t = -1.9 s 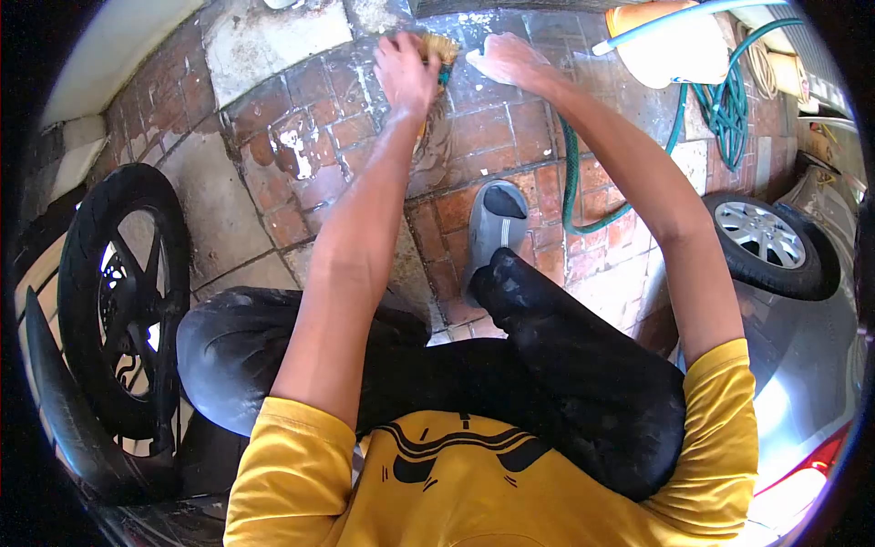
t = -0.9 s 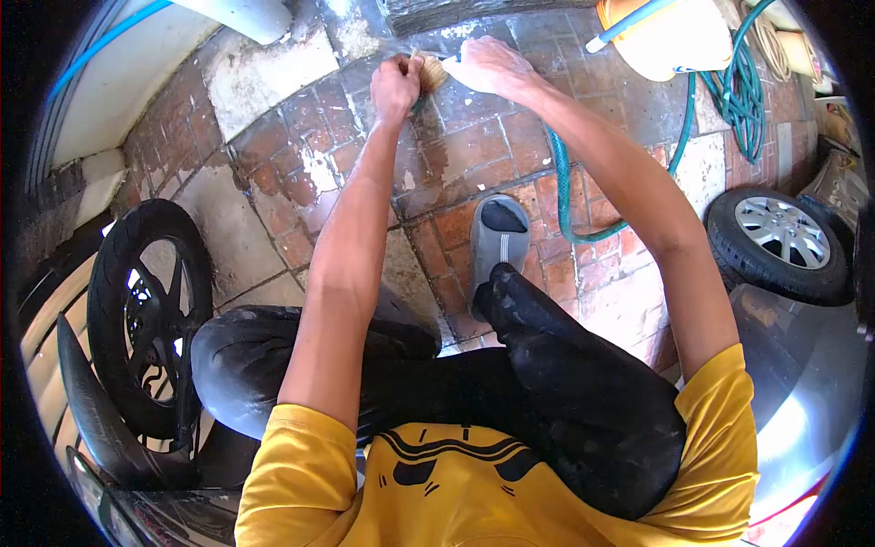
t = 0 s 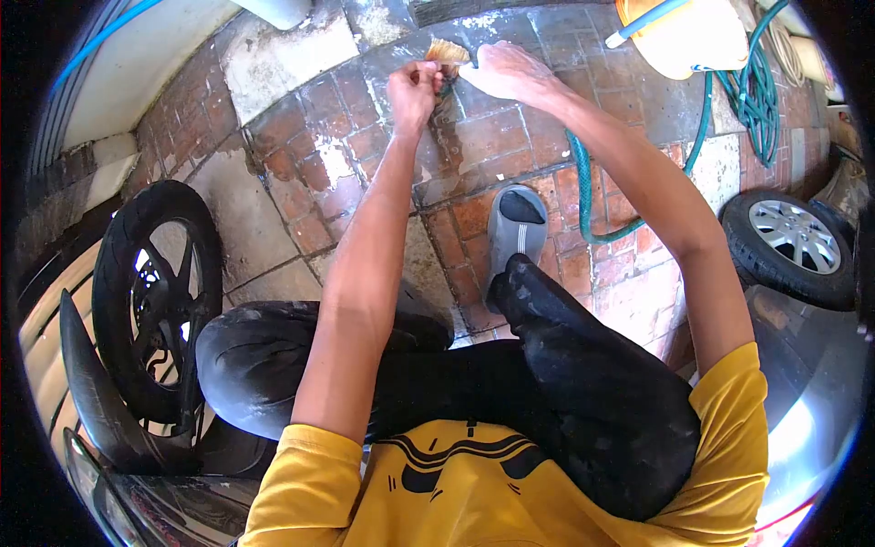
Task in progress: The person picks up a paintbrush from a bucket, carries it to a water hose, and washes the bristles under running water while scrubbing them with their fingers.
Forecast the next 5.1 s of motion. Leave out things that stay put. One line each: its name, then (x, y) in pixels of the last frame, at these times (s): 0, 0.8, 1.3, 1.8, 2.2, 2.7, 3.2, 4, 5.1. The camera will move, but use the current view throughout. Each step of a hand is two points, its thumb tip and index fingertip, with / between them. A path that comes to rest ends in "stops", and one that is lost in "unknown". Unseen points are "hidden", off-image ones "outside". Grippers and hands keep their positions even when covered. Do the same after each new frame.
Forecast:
green garden hose: (474, 63) (486, 70) (520, 75) (526, 70) (530, 79) (530, 87) (521, 94) (491, 149) (470, 153)
left hand: (433, 68)/(434, 64) (443, 78)/(442, 78) (636, 280)/(625, 275) (757, 327)/(708, 315) (728, 288)/(710, 270) (417, 131)/(401, 106) (434, 144)/(410, 114) (416, 134)/(446, 123) (427, 135)/(448, 122)
right hand: (466, 70)/(489, 74) (474, 74)/(503, 81) (502, 75)/(525, 88) (514, 71)/(536, 84) (517, 81)/(539, 94) (519, 87)/(539, 98) (508, 93)/(529, 106) (483, 151)/(503, 154) (466, 157)/(485, 160)

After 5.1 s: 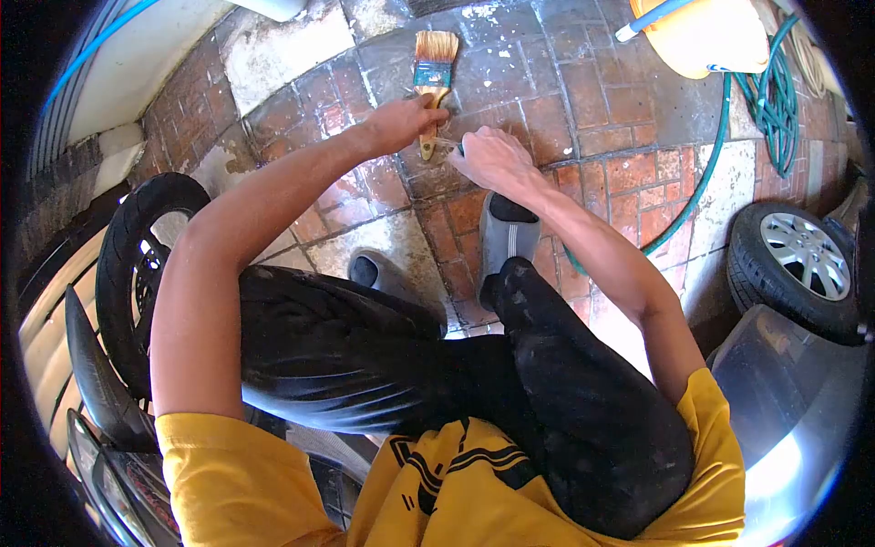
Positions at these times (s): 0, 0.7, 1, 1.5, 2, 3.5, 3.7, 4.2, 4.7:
wooden-handled paintbrush with teal ferrule: (432, 88) (431, 88) (436, 68) (432, 53) (401, 61) (355, 79) (366, 74) (361, 87) (376, 84)
green garden hose: (462, 149) (462, 144) (504, 119) (508, 47) (461, 38) (419, 41) (421, 37) (419, 38) (413, 42)
left hand: (421, 128)/(443, 115) (415, 132)/(448, 128) (439, 98)/(460, 89) (449, 22)/(445, 21) (430, 35)/(422, 22) (382, 18)/(399, 32) (388, 20)/(389, 29) (400, 25)/(398, 30) (411, 45)/(415, 41)
right hand: (458, 154)/(479, 156) (456, 151)/(479, 154) (487, 116)/(509, 131) (490, 49)/(518, 67) (444, 43)/(474, 52) (405, 47)/(436, 52) (403, 42)/(438, 50) (404, 45)/(432, 49) (400, 51)/(428, 54)

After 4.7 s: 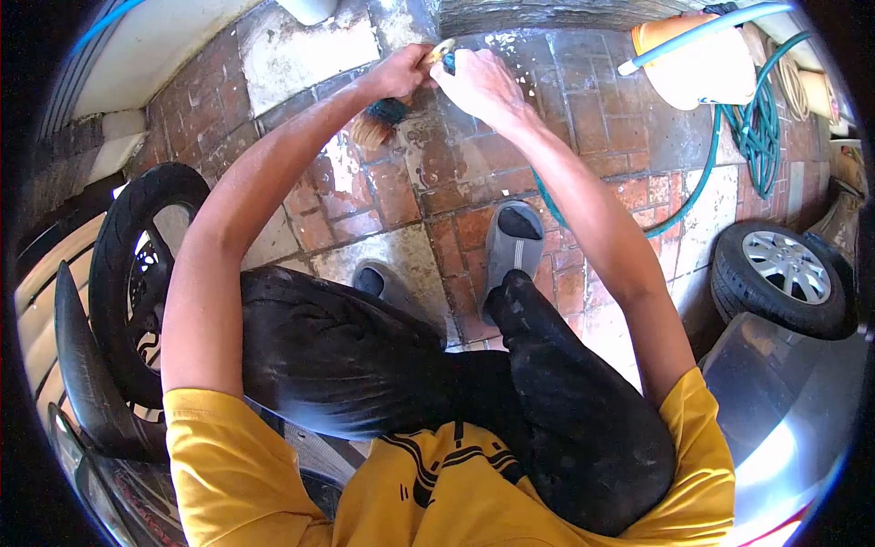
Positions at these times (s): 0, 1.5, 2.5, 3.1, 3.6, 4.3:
wooden-handled paintbrush with teal ferrule: (399, 98) (433, 120) (460, 95) (466, 108) (463, 106) (451, 106)
green garden hose: (448, 62) (530, 130) (565, 71) (518, 93) (515, 99) (558, 55)
left hand: (440, 65)/(442, 61) (466, 133)/(491, 112) (505, 97)/(483, 92) (489, 99)/(489, 95) (490, 91)/(484, 87) (469, 93)/(478, 81)
right hand: (438, 69)/(459, 75) (521, 128)/(531, 136) (554, 66)/(559, 78) (506, 93)/(516, 96) (505, 94)/(520, 105) (548, 51)/(567, 66)

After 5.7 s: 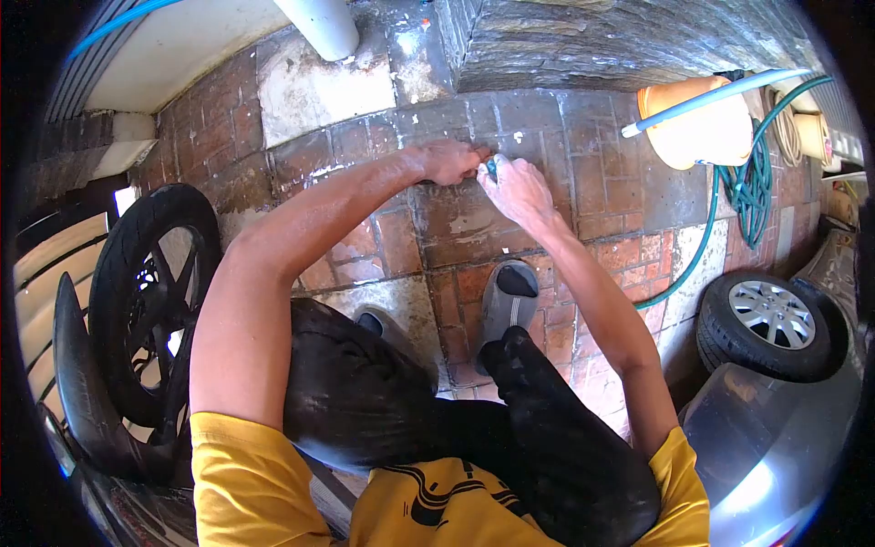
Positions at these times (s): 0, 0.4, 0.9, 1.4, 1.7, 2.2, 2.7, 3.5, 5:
wooden-handled paintbrush with teal ferrule: (437, 165) (446, 164) (457, 163) (472, 159) stops
green garden hose: (491, 167) (490, 170) (499, 166) (527, 145) (488, 178) (497, 171) (489, 179) (499, 180) (484, 196)
left hand: (468, 172)/(486, 159) (464, 172)/(471, 164) (481, 171)/(491, 159) (462, 166)/(475, 146) (464, 177)/(467, 155) (459, 155)/(457, 147) (468, 163)/(471, 139) (474, 168)/(472, 139) (462, 176)/(462, 154)
right hand: (482, 170)/(498, 174) (479, 173)/(498, 171) (488, 172)/(502, 162) (516, 149)/(526, 145) (483, 180)/(491, 172) (490, 174)/(497, 163) (483, 183)/(492, 173) (493, 186)/(502, 176) (480, 200)/(488, 188)

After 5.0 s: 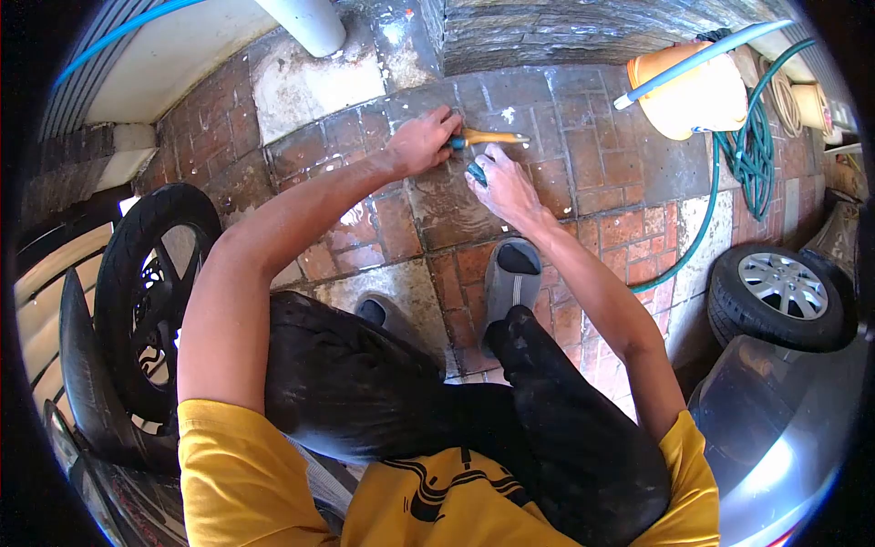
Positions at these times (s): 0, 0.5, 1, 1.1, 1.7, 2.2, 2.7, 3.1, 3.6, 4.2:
green garden hose: (476, 172) (476, 167) (483, 158) (486, 157) (479, 163) (485, 155) (487, 154) (481, 159) stops
left hand: (453, 155)/(452, 133) (444, 156)/(450, 120) (444, 132)/(439, 124) (444, 125)/(441, 120) (456, 156)/(458, 124) (460, 143)/(458, 121) (461, 138)/(455, 123) (458, 131)/(451, 121) (460, 149)/(464, 123) (449, 162)/(474, 129)
right hand: (472, 177)/(479, 165) (472, 172)/(481, 162) (478, 163)/(488, 152) (480, 161)/(489, 151) (474, 169)/(482, 159) (479, 158)/(490, 150) (481, 157)/(490, 148) (477, 163)/(487, 153) (478, 164)/(485, 153) (473, 172)/(481, 158)

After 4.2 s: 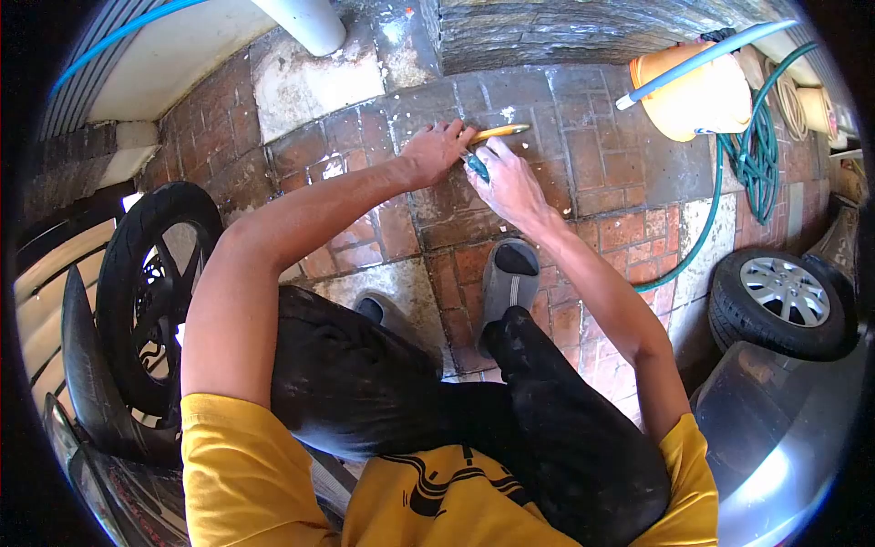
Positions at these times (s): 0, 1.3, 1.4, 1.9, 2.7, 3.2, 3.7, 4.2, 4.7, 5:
wooden-handled paintbrush with teal ferrule: (466, 141) (458, 132) (460, 132) (461, 123) (441, 131) (450, 139) stops
green garden hose: (476, 165) (469, 159) (469, 160) (471, 163) (475, 167) (465, 185) (467, 194) (467, 194) (469, 194) (474, 191)
left hand: (448, 161)/(473, 129) (443, 143)/(448, 116) (445, 140)/(449, 113) (451, 141)/(457, 120) (441, 150)/(453, 118) stops
right hand: (470, 172)/(478, 158) (466, 167)/(474, 156) (465, 168)/(473, 156) (467, 168)/(476, 159) (474, 172)/(482, 165) (467, 191)/(472, 182) (474, 202)/(455, 176) (476, 207)/(453, 179) (479, 203)/(456, 179) (482, 203)/(460, 174)

